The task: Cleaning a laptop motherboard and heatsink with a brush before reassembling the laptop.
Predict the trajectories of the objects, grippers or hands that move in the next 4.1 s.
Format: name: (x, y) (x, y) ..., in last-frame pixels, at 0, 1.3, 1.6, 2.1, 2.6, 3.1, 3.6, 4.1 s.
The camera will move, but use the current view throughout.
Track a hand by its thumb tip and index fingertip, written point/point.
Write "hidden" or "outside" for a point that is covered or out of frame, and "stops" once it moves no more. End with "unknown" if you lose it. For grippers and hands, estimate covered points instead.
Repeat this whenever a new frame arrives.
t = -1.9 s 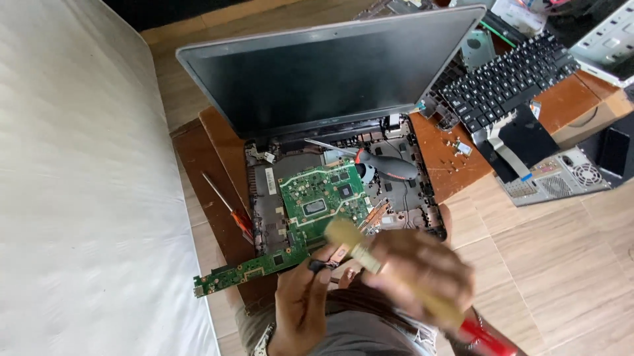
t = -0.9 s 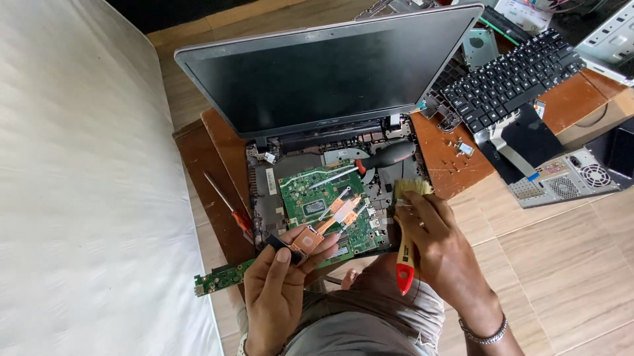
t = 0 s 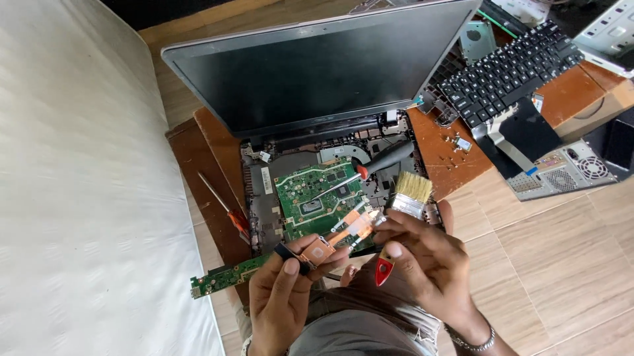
paintbrush with red-tipped wooden handle: (398, 227) (398, 227) (398, 227) (397, 230) (434, 317) (414, 310) (432, 278) (434, 265)
copper heatsink: (330, 241) (341, 280) (307, 286) (306, 274) (327, 274) (319, 282) (328, 283) (323, 279)
left hand: (292, 263)/(314, 238) (320, 339)/(345, 258) (300, 284)/(312, 261) (278, 334)/(297, 217) (309, 322)/(346, 227) (311, 321)/(339, 231) (302, 336)/(330, 243) (297, 339)/(326, 239)
right hand: (392, 248)/(392, 214) (369, 253)/(375, 223) (413, 246)/(400, 225) (418, 222)/(389, 216) (409, 333)/(406, 289) (380, 302)/(377, 290) (398, 290)/(397, 271) (469, 252)/(399, 233)

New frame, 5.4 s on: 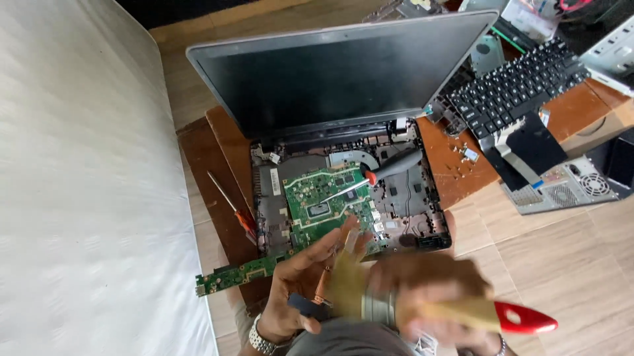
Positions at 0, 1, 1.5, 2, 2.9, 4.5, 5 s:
paintbrush with red-tipped wooden handle: (441, 311) (385, 311) (388, 296) (426, 256) (415, 216) (404, 210) (404, 210)
copper heatsink: (330, 272) (319, 242) (327, 235) (328, 239) (268, 257) (243, 274) hidden
large screwdriver with black and red handle: (371, 177) (371, 177) (371, 177) (371, 177) (371, 177) (362, 163) (511, 73)
left hand: (316, 320)/(338, 229) (308, 274)/(328, 236) (322, 269)/(323, 260) (319, 269)/(337, 237) (221, 278)/(272, 255) (193, 287)/(243, 265) unknown
right hand: (406, 311)/(394, 280) (356, 306)/(364, 287) (362, 297)/(370, 280) (399, 254)/(395, 239) (414, 224)/(403, 194) (374, 173)/(362, 163) (493, 90)/(507, 84)

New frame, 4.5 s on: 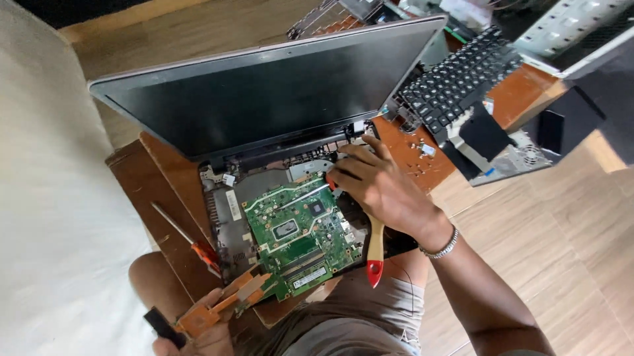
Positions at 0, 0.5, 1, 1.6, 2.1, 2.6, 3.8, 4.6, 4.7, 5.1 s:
copper heatsink: (216, 307) hidden hidden (278, 302) (340, 243) (325, 245) (305, 214) stops
large screwdriver with black and red handle: (332, 181) (470, 84) (406, 96) (396, 113) stops
right hand: (344, 187)/(331, 178) (454, 96)/(467, 89) (402, 78)/(418, 96) (317, 327)/(326, 291) (351, 254)/(346, 242) (352, 233)/(338, 231) (328, 201)/(328, 182) (329, 200)/(330, 184) (332, 201)/(332, 186) (324, 217)/(323, 199)

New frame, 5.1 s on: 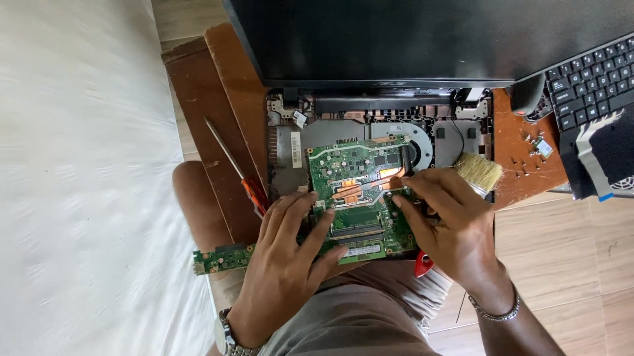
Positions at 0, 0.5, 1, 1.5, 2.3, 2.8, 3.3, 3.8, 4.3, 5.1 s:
left hand: (345, 249)/(332, 214) (347, 247)/(332, 209) (347, 246)/(333, 209) (374, 267)/(358, 226) (375, 269)/(366, 238) (385, 267)/(376, 203) (378, 268)/(387, 224) (377, 267)/(383, 236) (367, 267)/(377, 239) (373, 255)/(362, 216)
right hand: (398, 199)/(404, 179) (394, 203)/(398, 185) (401, 205)/(406, 187) (427, 212)/(435, 196) (435, 216)/(437, 206) (435, 210)/(436, 200) (434, 210)/(436, 198) (432, 207)/(435, 196) (431, 215)/(435, 204) (407, 196)/(405, 186)

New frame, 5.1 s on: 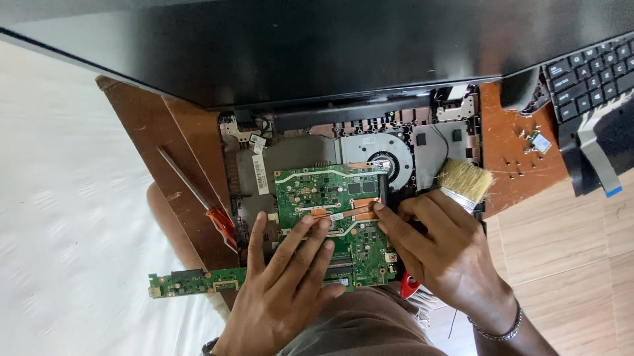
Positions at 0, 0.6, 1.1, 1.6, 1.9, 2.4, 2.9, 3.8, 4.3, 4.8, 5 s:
large screwdriver with black and red handle: (518, 88) (518, 88) (530, 82) outside (581, 304) (524, 268) (513, 264) outside outside (496, 351) (499, 336)
tiny screw: hidden hidden hidden hidden hidden hidden hidden hidden (310, 337) (341, 332) (356, 325)
left hand: (349, 287)/(334, 246) (347, 283)/(335, 239) (335, 296)/(322, 255) (381, 315)/(385, 281) (487, 238)/(506, 226) (495, 149)/(496, 163) (512, 161)/(519, 168) (341, 311)/(344, 302) (301, 326)/(298, 314) (329, 327)/(329, 322) (352, 321)/(349, 311)
right hand: (381, 221)/(379, 210) (391, 212)/(396, 200) (509, 78)/(543, 55) outside outside (532, 270)/(528, 264) (510, 269)/(517, 253) outside outside outside/(586, 354) outside/(594, 343)

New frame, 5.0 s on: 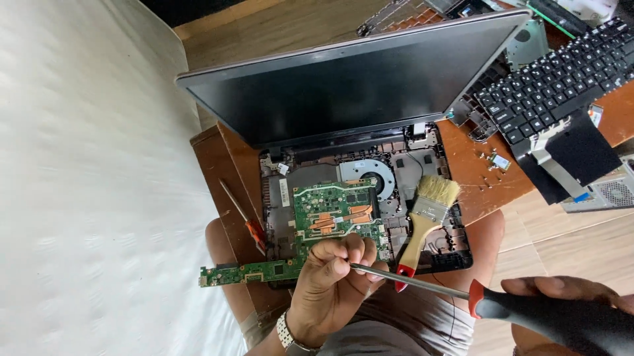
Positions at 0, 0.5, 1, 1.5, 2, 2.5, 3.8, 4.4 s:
large screwdriver with black and red handle: (481, 300) (486, 293) (475, 273) (475, 269) (475, 274) (473, 268) (486, 287) (487, 282)
tiny screw: (350, 264) (357, 260) (355, 266) (358, 272) (354, 273) (351, 261) (364, 277) (357, 271)
left hand: (347, 262)/(344, 253) (357, 264)/(351, 256) (356, 268)/(348, 259) (360, 280)/(351, 267) (355, 281)/(346, 270) (355, 274)/(346, 253) (365, 278)/(360, 272) (362, 279)/(356, 258)
right hand: (628, 295)/(548, 284) (625, 287)/(553, 274) (590, 301)/(576, 261) (577, 285)/(554, 248) (576, 301)/(583, 241) (573, 297)/(583, 241) (561, 312)/(600, 249) (564, 308)/(607, 251)

